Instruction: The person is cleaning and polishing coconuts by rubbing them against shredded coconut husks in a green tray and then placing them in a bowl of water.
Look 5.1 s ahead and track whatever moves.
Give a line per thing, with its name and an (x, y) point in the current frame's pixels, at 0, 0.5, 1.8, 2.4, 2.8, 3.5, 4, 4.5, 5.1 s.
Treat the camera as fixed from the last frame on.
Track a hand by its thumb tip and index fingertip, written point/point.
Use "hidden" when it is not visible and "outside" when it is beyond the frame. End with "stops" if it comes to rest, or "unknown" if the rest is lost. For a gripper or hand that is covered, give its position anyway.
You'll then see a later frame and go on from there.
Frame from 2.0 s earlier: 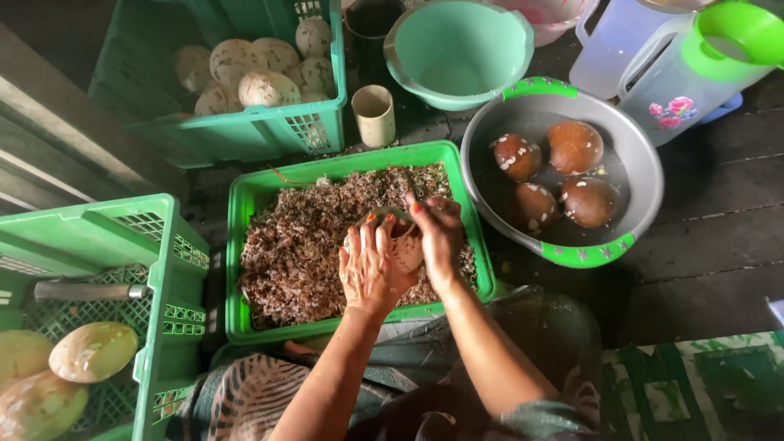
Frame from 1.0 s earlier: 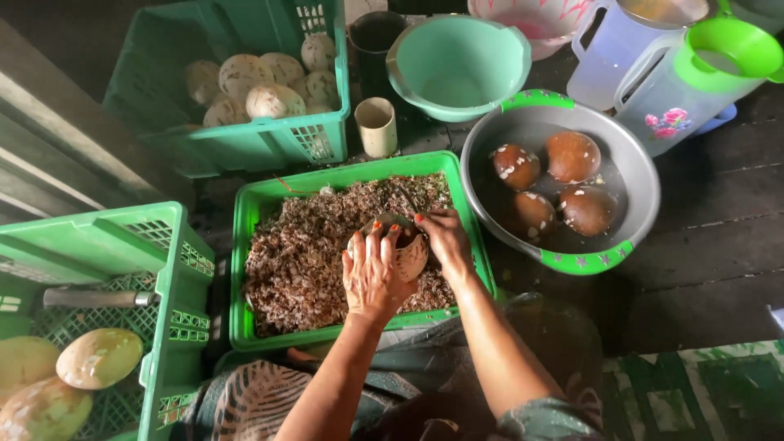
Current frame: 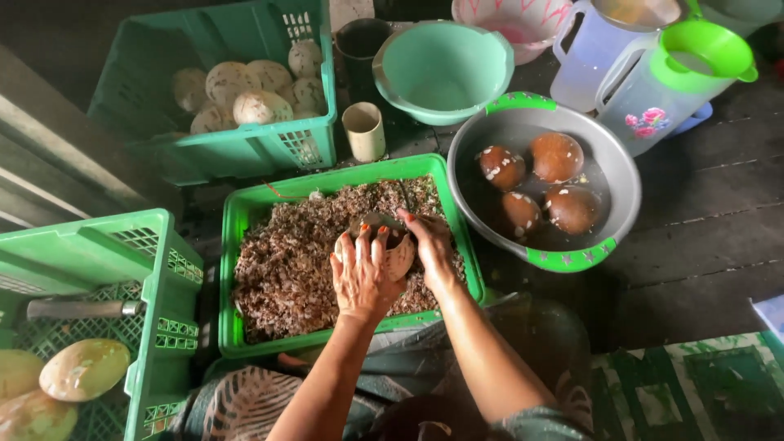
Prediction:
small dark peeling knife: (404, 218) (417, 203) (385, 210) (400, 221) (399, 198) (412, 205) (412, 219) (418, 225) (402, 217)
left hand: (397, 276)/(381, 229) (412, 279)/(362, 226) (397, 247)/(375, 220) (393, 253)/(377, 224) (406, 260)/(378, 220) (399, 276)/(368, 210) (396, 277)/(370, 211) (396, 285)/(362, 208) (396, 275)/(360, 207)
right hand: (400, 208)/(397, 203) (416, 205)/(410, 205) (387, 223)/(386, 206) (386, 233)/(385, 218) (398, 213)/(395, 210) (415, 209)/(408, 208) (418, 228)/(414, 233) (427, 233)/(424, 241) (413, 235)/(401, 242)

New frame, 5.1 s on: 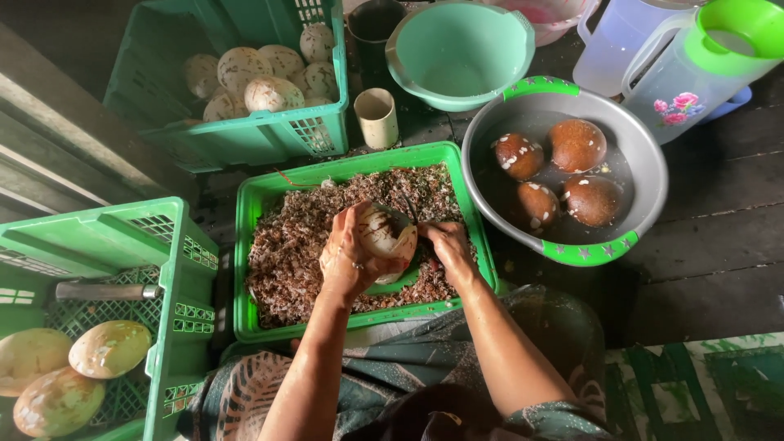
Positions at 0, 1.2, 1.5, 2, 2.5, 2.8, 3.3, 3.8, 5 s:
small dark peeling knife: (413, 212) (359, 210) (404, 199) (361, 233) (384, 210) (381, 201) (389, 206) (394, 220) (404, 198)
left hand: (406, 270)/(370, 202) (387, 244)/(371, 202) (406, 274)/(368, 205) (398, 256)/(374, 208) (411, 268)/(369, 212) (409, 268)/(372, 208) (408, 273)/(375, 208) (408, 266)/(380, 211) (418, 274)/(385, 210)
right hand: (423, 231)/(412, 237) (376, 225)/(376, 224) (410, 216)/(400, 218) (381, 236)/(379, 229) (383, 221)/(386, 229) (383, 222)/(384, 229) (395, 219)/(392, 223) (392, 234)/(388, 225) (399, 209)/(399, 212)

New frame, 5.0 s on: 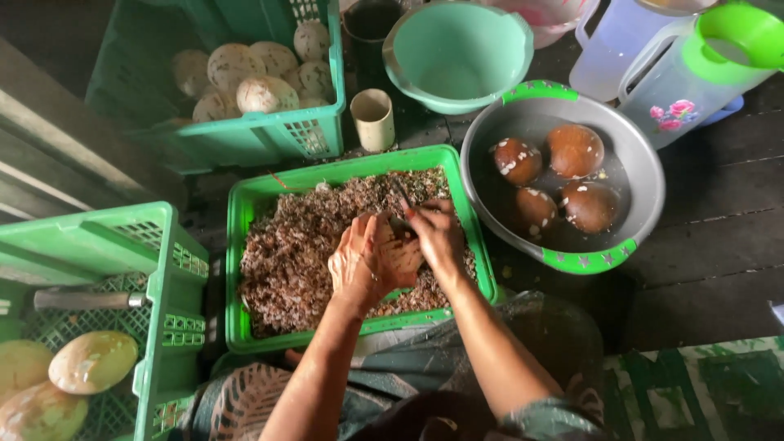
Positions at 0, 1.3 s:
small dark peeling knife: (404, 205) (356, 247)
left hand: (418, 282)/(385, 217) (387, 250)/(378, 217)
right hand: (399, 216)/(399, 218) (375, 246)/(376, 236)

